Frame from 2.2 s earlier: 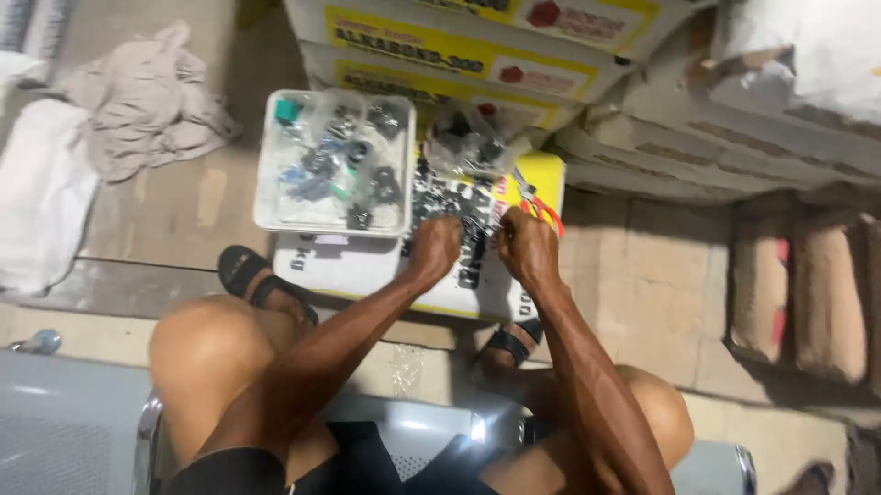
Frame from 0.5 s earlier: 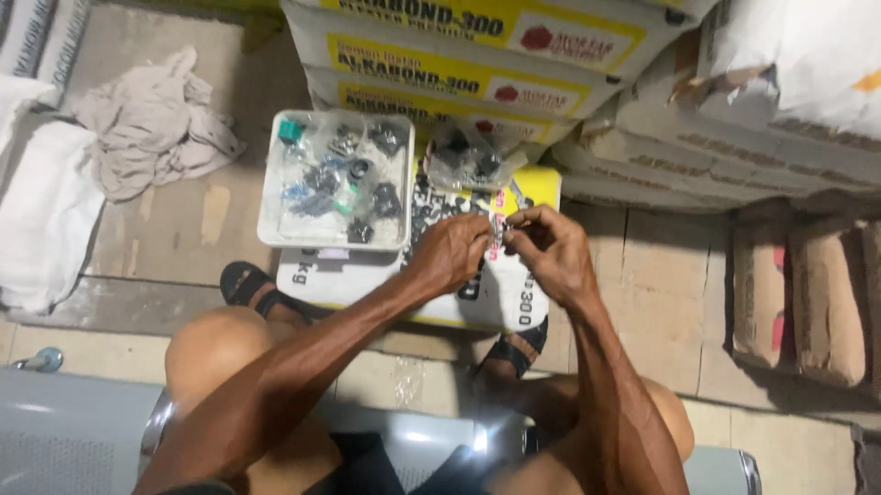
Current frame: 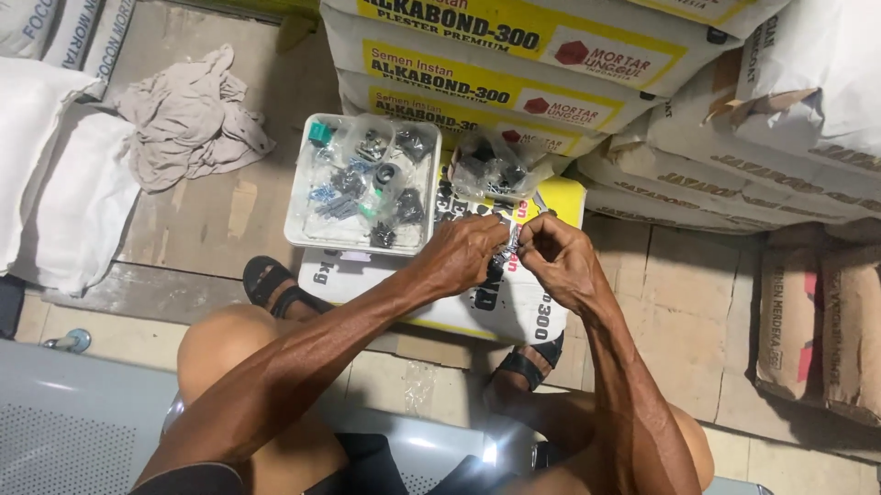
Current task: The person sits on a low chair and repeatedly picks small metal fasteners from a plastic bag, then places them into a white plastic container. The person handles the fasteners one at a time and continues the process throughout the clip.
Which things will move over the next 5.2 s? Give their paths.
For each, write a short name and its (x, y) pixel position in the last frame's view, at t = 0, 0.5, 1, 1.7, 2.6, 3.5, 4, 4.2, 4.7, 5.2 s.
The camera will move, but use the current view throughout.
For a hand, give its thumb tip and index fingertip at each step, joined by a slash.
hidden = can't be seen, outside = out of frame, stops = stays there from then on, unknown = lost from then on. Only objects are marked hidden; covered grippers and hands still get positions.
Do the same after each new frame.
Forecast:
small black clip fastener: hidden hidden hidden hidden hidden hidden (485, 267) (482, 266) (493, 255) (509, 253)
left hand: (494, 242)/(497, 251) (503, 225)/(506, 229) (499, 235)/(505, 238) (467, 264)/(465, 265) (458, 297)/(450, 298) (462, 278)/(465, 273) (481, 269)/(486, 265) (483, 267)/(487, 264) (468, 270)/(471, 265) (479, 244)/(482, 238)
right hand: (523, 253)/(520, 241) (516, 234)/(520, 224) (511, 251)/(516, 238) (515, 268)/(511, 257) (482, 283)/(485, 279) (497, 266)/(497, 263) (486, 267)/(485, 258) (481, 266)/(481, 257) (496, 261)/(492, 263) (518, 252)/(513, 246)

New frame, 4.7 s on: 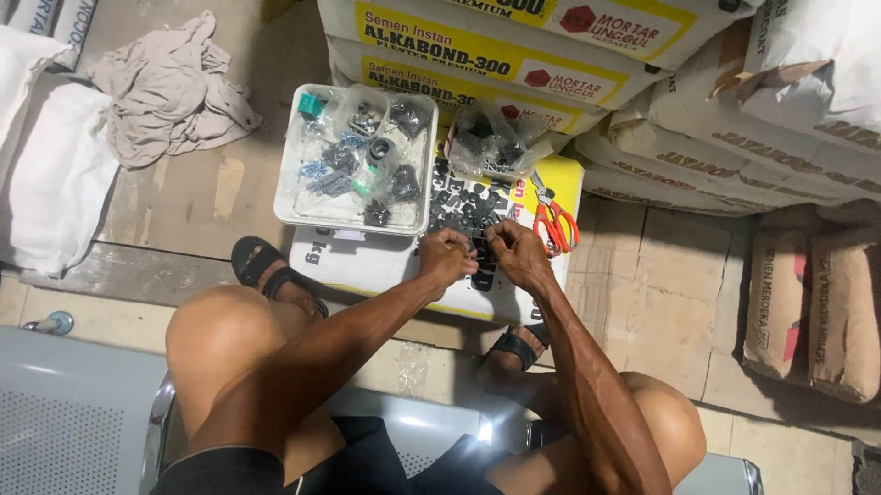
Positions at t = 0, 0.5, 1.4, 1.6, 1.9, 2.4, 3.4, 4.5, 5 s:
small black clip fastener: (489, 231) (508, 226) (492, 220) (497, 218) (496, 209) hidden hidden hidden hidden
left hand: (463, 247)/(466, 242) (476, 219)/(479, 212) (481, 207)/(484, 201) (488, 216)/(498, 214) (486, 200)/(495, 199) (461, 183)/(466, 178) (468, 243)/(474, 241) (466, 220)/(464, 214) (482, 230)/(493, 227)
right hand: (492, 237)/(488, 239) (517, 225)/(511, 220) (499, 234)/(496, 220) (502, 227)/(498, 215) (500, 211)/(511, 191) (469, 226)/(469, 222) (497, 249)/(495, 239) (486, 242)/(474, 230) (490, 233)/(483, 226)

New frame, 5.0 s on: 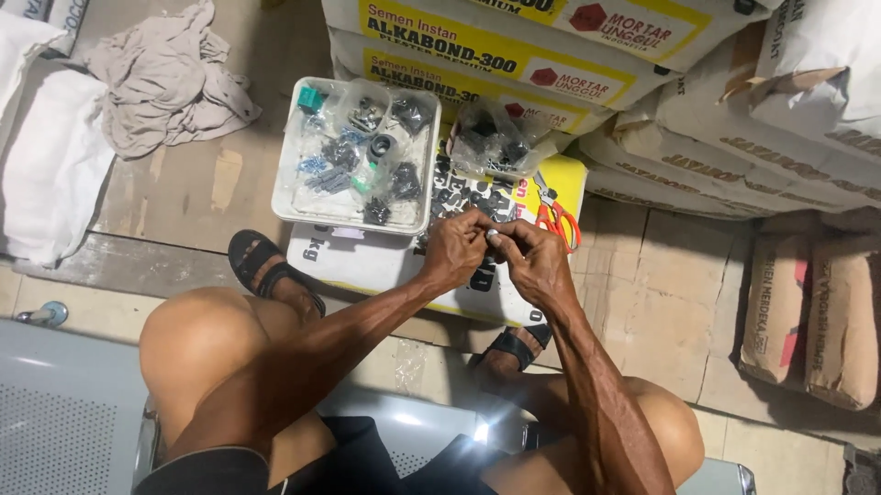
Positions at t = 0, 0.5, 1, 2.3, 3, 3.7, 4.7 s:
small black clip fastener: (489, 231) (510, 213) (510, 201) hidden hidden hidden hidden
small black clip fastener: hidden hidden hidden (493, 229) (506, 244) (495, 235) hidden
left hand: (486, 232)/(497, 229) (504, 211)/(514, 206) (499, 202)/(510, 201) (468, 239)/(465, 239) (485, 230)/(487, 228) (482, 222)/(487, 220) (472, 198)/(467, 199)
right hand: (495, 236)/(488, 228) (514, 220)/(508, 210) (513, 210)/(515, 197) (492, 243)/(486, 236) (512, 253)/(508, 232) (506, 241)/(498, 231) (468, 231)/(468, 225)

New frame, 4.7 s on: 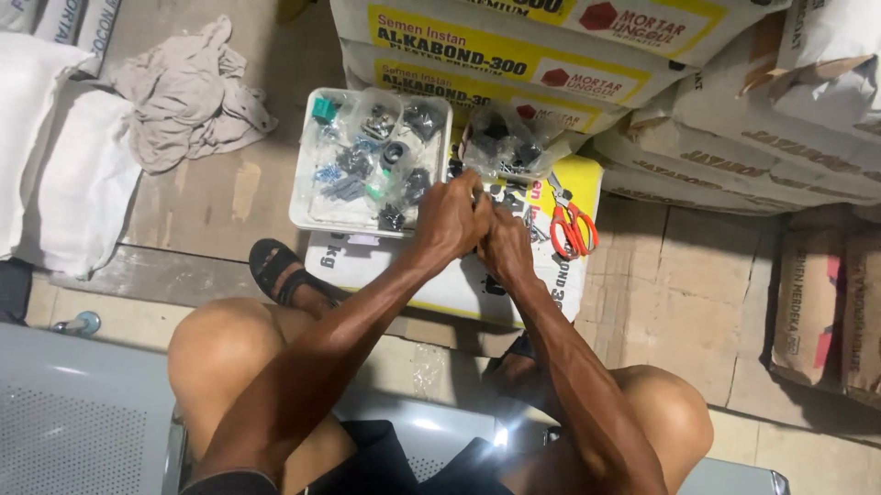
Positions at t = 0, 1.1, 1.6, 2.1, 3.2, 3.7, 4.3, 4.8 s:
small black clip fastener: hidden hidden (517, 231) (500, 240) (506, 216) hidden hidden hidden
left hand: (486, 200)/(481, 202) (486, 250)/(488, 249) (484, 243)/(480, 226) (486, 227)/(487, 222) (492, 218)/(504, 221) (480, 186)/(486, 183) (488, 258)/(492, 258) (487, 255)/(487, 258)
right hand: (483, 233)/(482, 227) (509, 249)/(516, 244) (518, 245)/(517, 227) (513, 249)/(501, 234) (509, 222)/(509, 215) (475, 239)/(475, 236) (521, 242)/(521, 235) (515, 239)/(516, 235)

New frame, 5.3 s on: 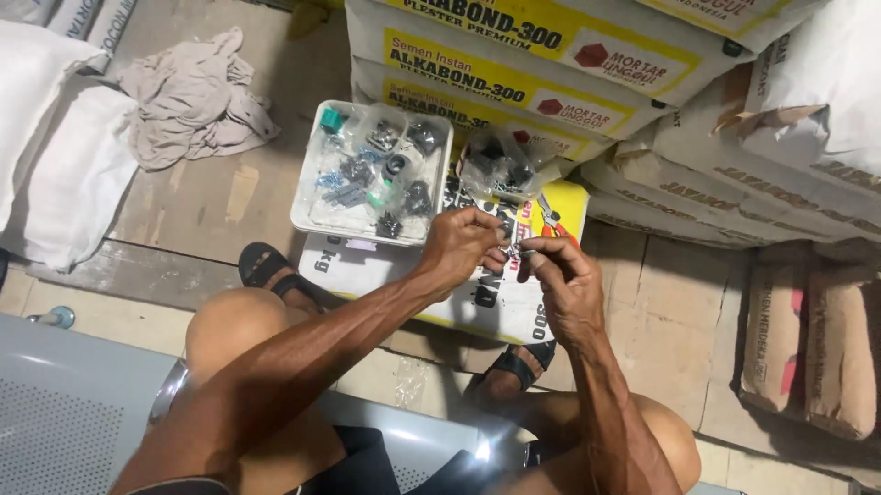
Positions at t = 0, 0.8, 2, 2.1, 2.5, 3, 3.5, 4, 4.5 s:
small black clip fastener: hidden hidden hidden hidden hidden hidden (530, 239) (534, 245) (503, 242)
left hand: (503, 234)/(498, 226) (505, 221)/(505, 216) (488, 215)/(487, 218) (486, 206)/(485, 207) (474, 257)/(473, 264) (487, 267)/(488, 268) (486, 270)/(483, 274) (480, 270)/(484, 266) (483, 225)/(481, 219)
right hand: (532, 257)/(525, 243) (524, 246)/(522, 228) (485, 246)/(485, 243) (476, 251)/(475, 250) (527, 254)/(515, 253) (504, 258)/(503, 255) (534, 240)/(532, 238) (541, 245)/(539, 241) (516, 259)/(511, 236)

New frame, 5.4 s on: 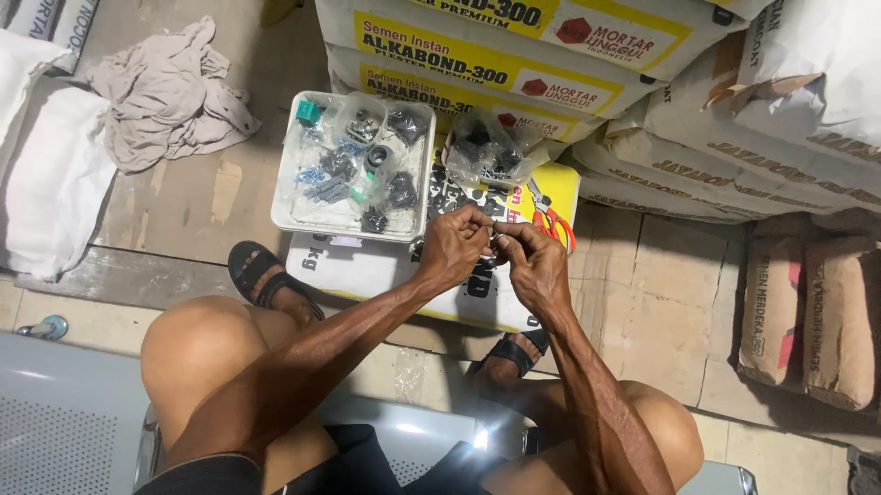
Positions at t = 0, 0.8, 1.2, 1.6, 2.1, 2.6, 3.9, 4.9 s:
small black clip fastener: hidden hidden hidden hidden (517, 229) (505, 236) (495, 229) hidden
left hand: (484, 230)/(492, 225) (464, 273)/(460, 280) (481, 267)/(484, 267) (486, 268)/(488, 267) (489, 249)/(492, 246) (480, 220)/(482, 218) (486, 213)/(490, 208) (471, 262)/(468, 254)
right hand: (500, 239)/(492, 227) (476, 242)/(477, 240) (516, 239)/(512, 228) (508, 240)/(504, 237) (525, 232)/(516, 222) (514, 242)/(510, 226) (503, 235)/(499, 224) (478, 228)/(474, 219)

